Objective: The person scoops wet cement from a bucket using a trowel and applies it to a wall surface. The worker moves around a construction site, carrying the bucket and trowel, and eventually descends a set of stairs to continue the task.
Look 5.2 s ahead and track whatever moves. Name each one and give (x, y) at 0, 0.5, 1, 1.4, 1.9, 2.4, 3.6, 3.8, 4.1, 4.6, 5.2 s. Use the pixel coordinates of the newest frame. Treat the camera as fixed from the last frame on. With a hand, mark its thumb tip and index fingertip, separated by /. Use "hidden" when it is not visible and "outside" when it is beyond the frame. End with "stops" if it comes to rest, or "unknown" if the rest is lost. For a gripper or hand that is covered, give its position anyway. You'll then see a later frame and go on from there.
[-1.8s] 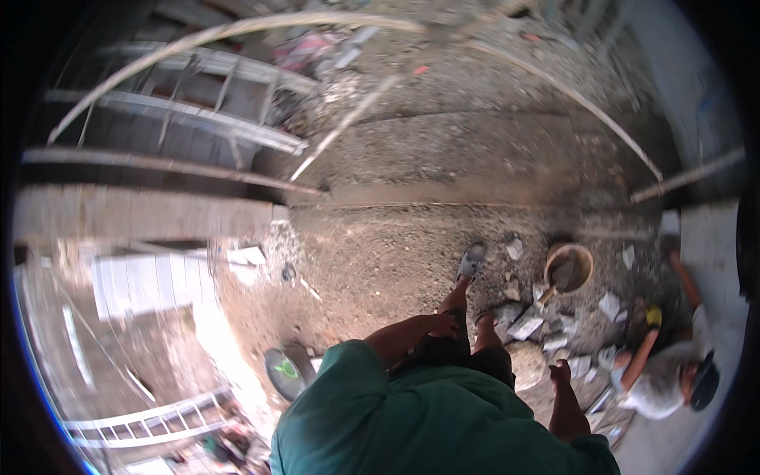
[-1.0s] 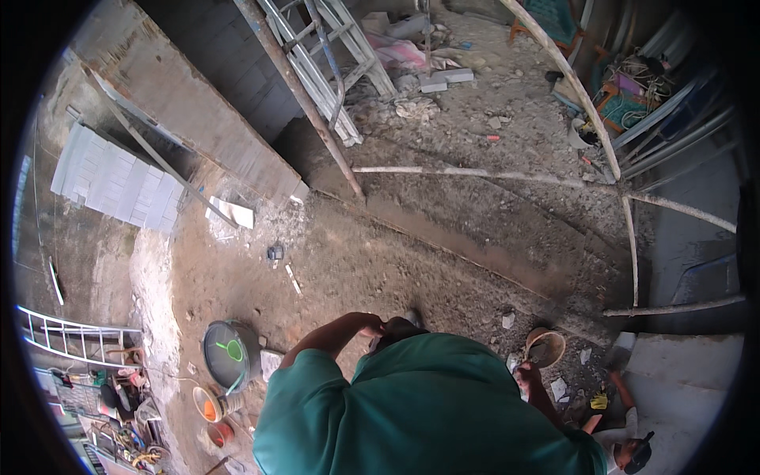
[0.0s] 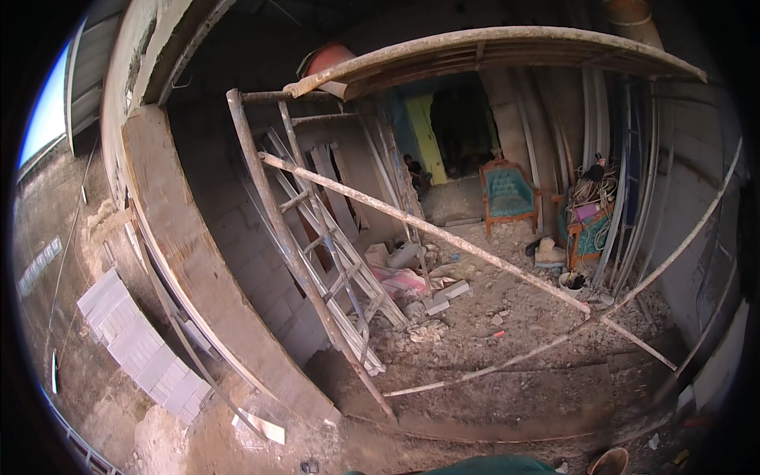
left hand: (440, 474)/(447, 465) outside/(434, 468) outside/(435, 474) outside (313, 456)/(316, 452) (332, 396)/(338, 392) (327, 333)/(324, 312) (278, 269)/(268, 241) (240, 222)/(238, 189) (304, 426)/(316, 416) (243, 470)/(251, 471)
right hand: outside/(575, 474) outside outside (549, 448)/(552, 443) (476, 448)/(484, 439) (422, 373)/(428, 364) outside outside outside (459, 472)/(461, 474) (354, 451)/(359, 446)

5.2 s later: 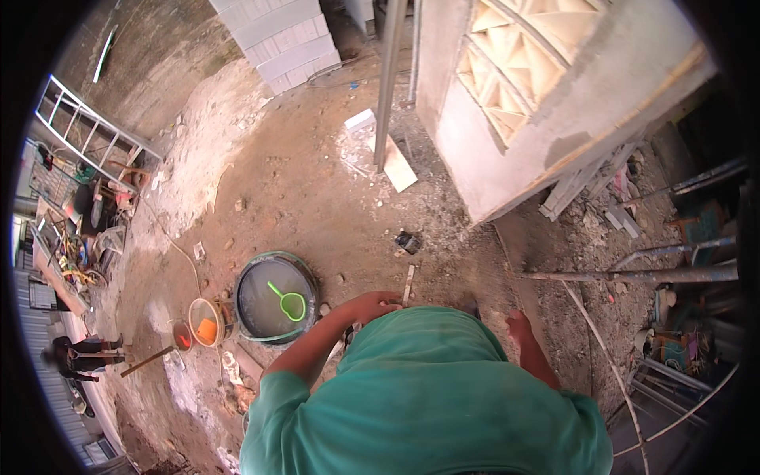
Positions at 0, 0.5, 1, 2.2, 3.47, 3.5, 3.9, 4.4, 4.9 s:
left hand: (400, 309)/(401, 297) (335, 233)/(336, 226) (257, 208)/(255, 209) (314, 44)/(315, 46) (423, 3)/(424, 5) (426, 4)/(426, 6) (450, 4)/(449, 5) (493, 8)/(492, 10) (525, 9)/(523, 11)
right hand: (506, 321)/(510, 314) (474, 272)/(476, 272) (391, 136)/(397, 132) (375, 73)/(381, 77) (441, 56)/(444, 62) (442, 57)/(445, 63) (510, 57)/(511, 60) (533, 49)/(535, 52) (551, 60)/(553, 62)

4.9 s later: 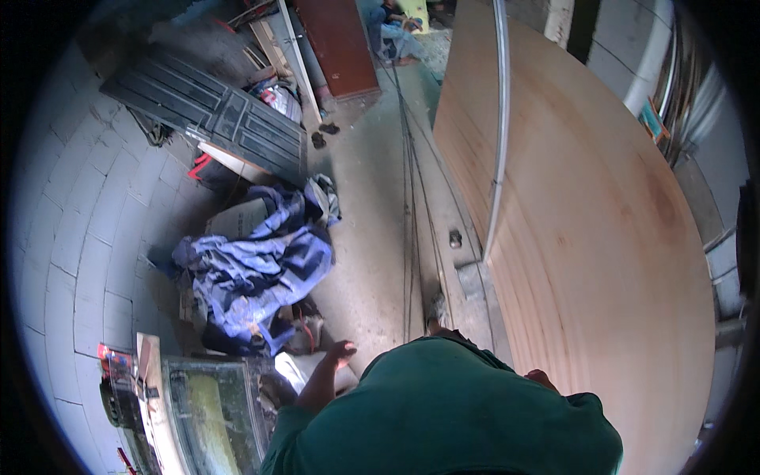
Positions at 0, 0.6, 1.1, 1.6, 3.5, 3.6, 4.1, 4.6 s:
left hand: (357, 350)/(352, 345) (360, 226)/(365, 231) (344, 151)/(343, 157) (344, 102)/(342, 106) (423, 47)/(421, 47) (431, 44)/(430, 44) (473, 53)/(472, 54) (510, 62)/(510, 63)
right hand: (522, 376)/(525, 371) (440, 231)/(443, 237) (417, 135)/(422, 139) (402, 97)/(407, 100) (453, 91)/(454, 94) (451, 91)/(452, 95) (479, 93)/(483, 95) (531, 77)/(533, 79)

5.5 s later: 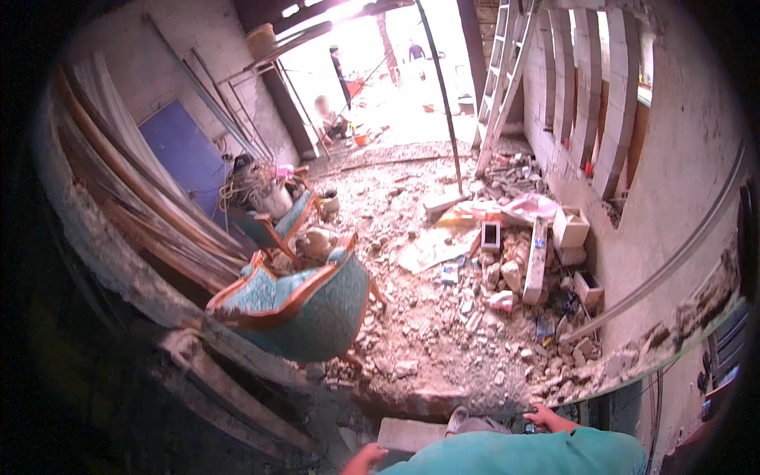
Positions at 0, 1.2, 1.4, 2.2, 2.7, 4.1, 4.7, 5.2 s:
left hand: (390, 450)/(384, 452) (364, 236)/(364, 239) (370, 220)/(369, 223) (352, 174)/(351, 178) (364, 138)/(364, 141) (414, 55)/(413, 53) (409, 82)/(411, 83) (426, 77)/(426, 78)
right hand: (523, 418)/(535, 406) (488, 302)/(496, 306) (486, 294)/(493, 299) (450, 196)/(453, 199) (441, 182)/(446, 186) (457, 96)/(460, 98) (461, 136)/(463, 140) (467, 141)/(470, 143)

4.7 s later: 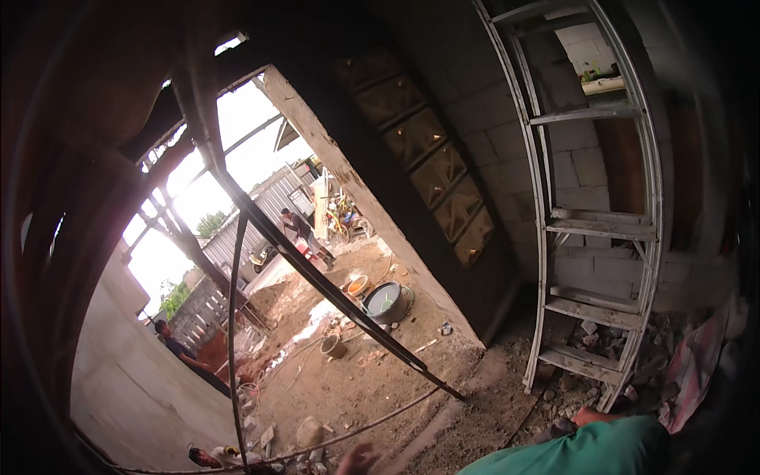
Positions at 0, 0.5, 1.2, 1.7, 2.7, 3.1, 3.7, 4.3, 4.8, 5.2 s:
left hand: (373, 455)/(370, 444) (403, 410)/(396, 403) (365, 280)/(313, 244) (386, 38)/outside (320, 82)/(319, 28) (309, 95)/(308, 40) (353, 211)/(343, 155) outside/(483, 474) outside outside
right hand: (570, 421)/(574, 422) (579, 414)/(583, 410) (578, 399)/(582, 397) (586, 394)/(591, 394) (592, 367)/(596, 366) (587, 365)/(591, 363) (586, 366)/(589, 361) (588, 352)/(588, 348) (546, 388)/(542, 383) (502, 414)/(501, 409)

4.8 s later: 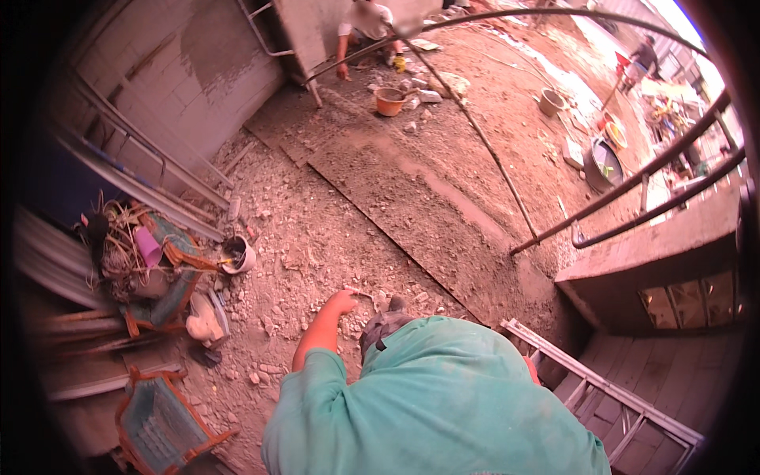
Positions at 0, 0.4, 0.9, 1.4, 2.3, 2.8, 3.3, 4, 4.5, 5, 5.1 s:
left hand: (359, 304)/(354, 295) (340, 329)/(332, 323) (337, 328)/(328, 321) (351, 317)/(343, 311) (298, 271)/(294, 270) (259, 253)/(256, 253) (235, 244)/(234, 248) (217, 197)/(218, 202) (208, 156)/(209, 155) (223, 142)/(226, 141) (224, 140)/(228, 139)
right hand: (512, 362)/(517, 357) (506, 318)/(509, 315) (493, 292)/(496, 288) (500, 276)/(502, 273) (438, 227)/(444, 226) (370, 179)/(375, 177) (349, 161)/(357, 160) (352, 152)/(359, 153) (290, 140)/(298, 140) (312, 190)/(320, 195) (312, 191)/(321, 196)

